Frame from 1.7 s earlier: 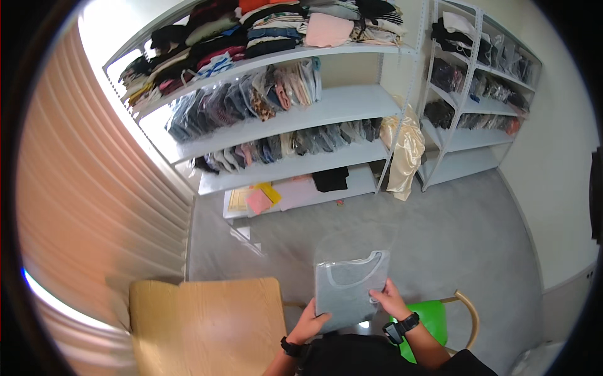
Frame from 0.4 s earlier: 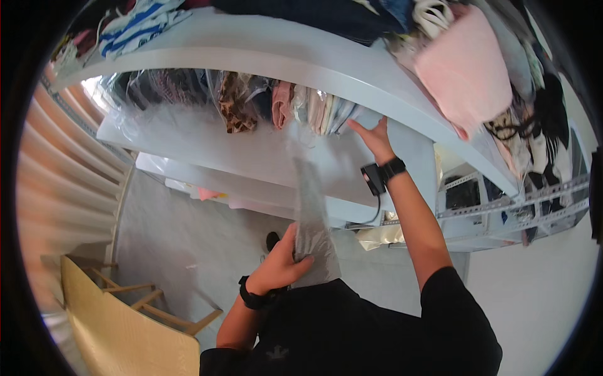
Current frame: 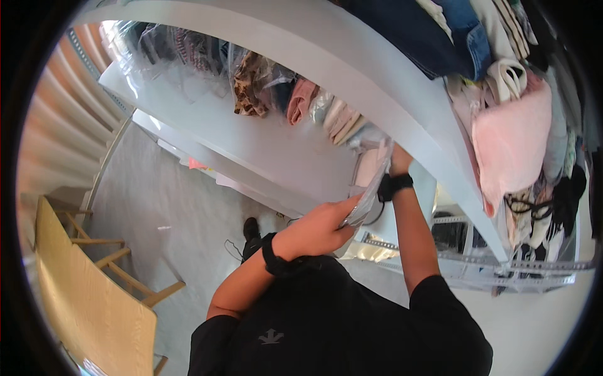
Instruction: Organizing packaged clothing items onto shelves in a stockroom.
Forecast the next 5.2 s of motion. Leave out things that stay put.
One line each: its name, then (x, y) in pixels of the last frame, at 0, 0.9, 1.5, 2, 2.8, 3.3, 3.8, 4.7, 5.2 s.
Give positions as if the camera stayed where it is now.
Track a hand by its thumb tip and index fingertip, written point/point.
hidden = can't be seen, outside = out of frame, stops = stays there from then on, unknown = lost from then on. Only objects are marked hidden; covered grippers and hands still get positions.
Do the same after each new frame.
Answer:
grey garment in clear bag: (371, 182) hidden hidden hidden hidden (362, 134) hidden hidden hidden
left hand: (351, 229)/(370, 198) (390, 92)/(388, 82) (348, 139)/(353, 126) (328, 174)/(332, 163) (316, 201)/(320, 192) (266, 311)/(263, 311) (286, 335)/(284, 335) (265, 366)/(266, 364) outside

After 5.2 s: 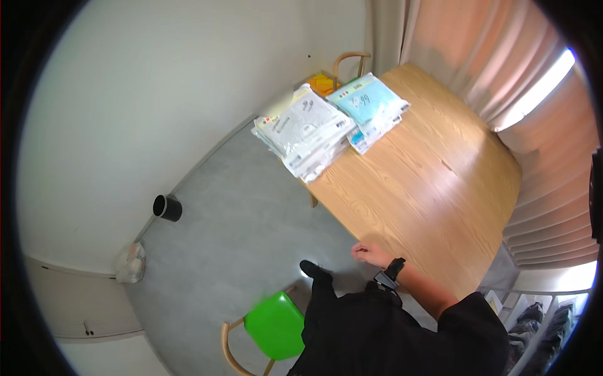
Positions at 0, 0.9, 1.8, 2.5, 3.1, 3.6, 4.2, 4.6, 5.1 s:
white packaged clothing: (303, 127) (309, 128) (282, 166) (280, 268) (353, 372) outside hidden hidden hidden
left hand: (293, 347)/(292, 345) (285, 119)/(284, 123) (277, 132)/(287, 125) (277, 232)/(314, 235) (351, 337)/(367, 340) outside outside unknown
right hand: (355, 254)/(352, 251) (319, 148)/(326, 149) (262, 186)/(266, 189) (262, 274)/(267, 274) (337, 374)/outside outside outside unknown

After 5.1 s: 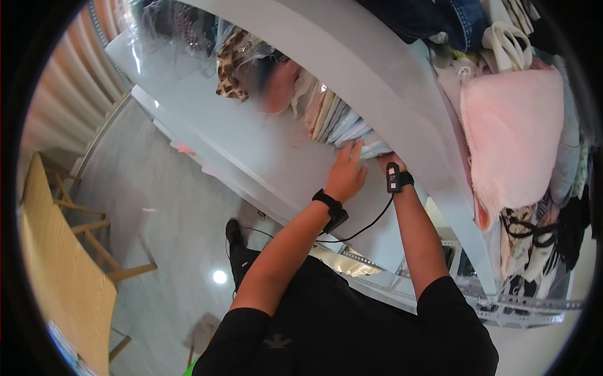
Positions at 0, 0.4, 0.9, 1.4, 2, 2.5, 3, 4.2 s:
white packaged clothing: (374, 148) (373, 145) (369, 165) (380, 169) (402, 163) (391, 140) (384, 171) (384, 171)
left hand: (365, 170)/(360, 144) (360, 153)/(355, 142) (330, 174)/(318, 163) (325, 213)/(317, 202) (225, 304)/(225, 302) (232, 346)/(235, 345) (235, 355)/(233, 352) (219, 357)/(222, 353)
right hand: (400, 140)/(385, 134) (394, 149)/(380, 146) (392, 162)/(385, 154) (373, 143)/(380, 126) (367, 146)/(408, 132) (361, 128)/(406, 128) (313, 197)/(325, 186) (124, 315)/(125, 312)

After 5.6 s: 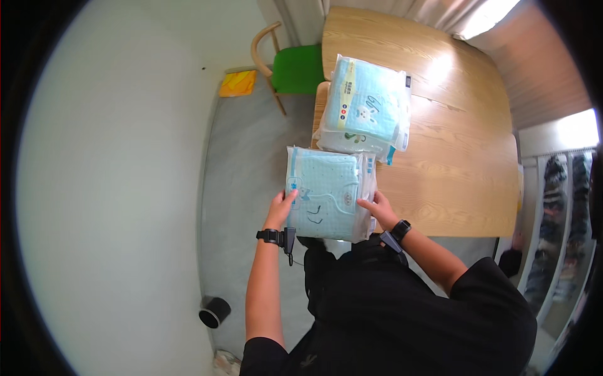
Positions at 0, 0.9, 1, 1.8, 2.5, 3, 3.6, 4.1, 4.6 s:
turquoise and pink packaged clothing bundle: (329, 194) (350, 207) (357, 214) (496, 329) (532, 316) (541, 327) (565, 313) (560, 302) (562, 301)
left hand: (294, 191)/(292, 189) (325, 216)/(330, 203) (329, 221)/(334, 209) (478, 286)/(497, 251) (525, 308)/(529, 297) (536, 319)/(540, 312) (553, 317)/(557, 309) (554, 305)/(559, 298) (554, 300)/(557, 296)
right hand: (359, 202)/(364, 191) (379, 231)/(380, 229) (386, 236)/(386, 234) (478, 335)/(482, 336) (521, 325)/(524, 324) (527, 338)/(531, 342) (549, 323)/(547, 324) (555, 309)/(552, 307) (555, 304)/(554, 300)

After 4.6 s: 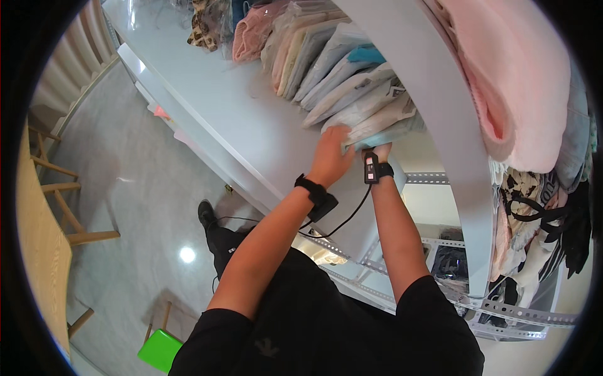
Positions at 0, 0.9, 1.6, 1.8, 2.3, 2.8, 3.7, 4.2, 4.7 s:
turquoise and pink packaged clothing bundle: (384, 125) (381, 148) stops
left hand: (352, 146)/(350, 132) (297, 182)/(304, 173) (230, 326)/(227, 323) (245, 328)/(243, 327) (238, 335)/(241, 333) (205, 350)/(208, 347) (163, 364)/(166, 360) outside outside
right hand: (391, 130)/(382, 122) (397, 175)/(401, 168) (267, 262)/(272, 261) (262, 263)/(268, 264) (203, 268)/(209, 267) (139, 268)/(144, 267) (77, 312)/(78, 309) unknown

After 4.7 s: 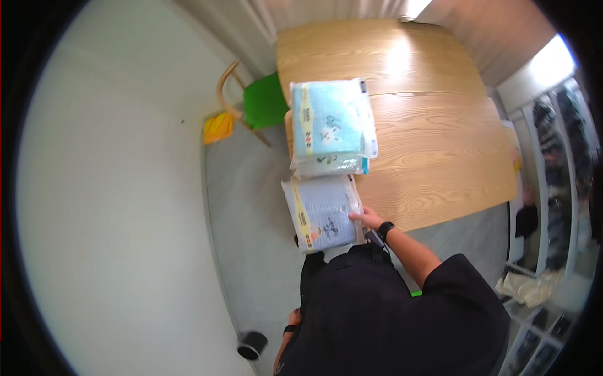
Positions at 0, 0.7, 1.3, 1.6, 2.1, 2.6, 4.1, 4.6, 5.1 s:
pale blue and pink packaged clothing bundle: (325, 212) (336, 256) (426, 355) (454, 355) (520, 298) (558, 261) (583, 252) (582, 254) (585, 248)
left hand: (302, 311)/(302, 311) (276, 233)/(277, 224) (387, 340)/(413, 314) (427, 341)/(447, 327) (497, 282)/(503, 272) (543, 252)/(546, 242) (580, 255)/(583, 249) (583, 213)/(584, 205) (583, 206)/(586, 201)
right hand: (348, 216)/(349, 212) (347, 275)/(351, 271) (414, 357)/(421, 355) (436, 356)/(441, 355) (502, 315)/(507, 315) (525, 279)/(525, 279) (575, 261)/(573, 259) (576, 261)/(576, 262) (580, 249)/(583, 253)

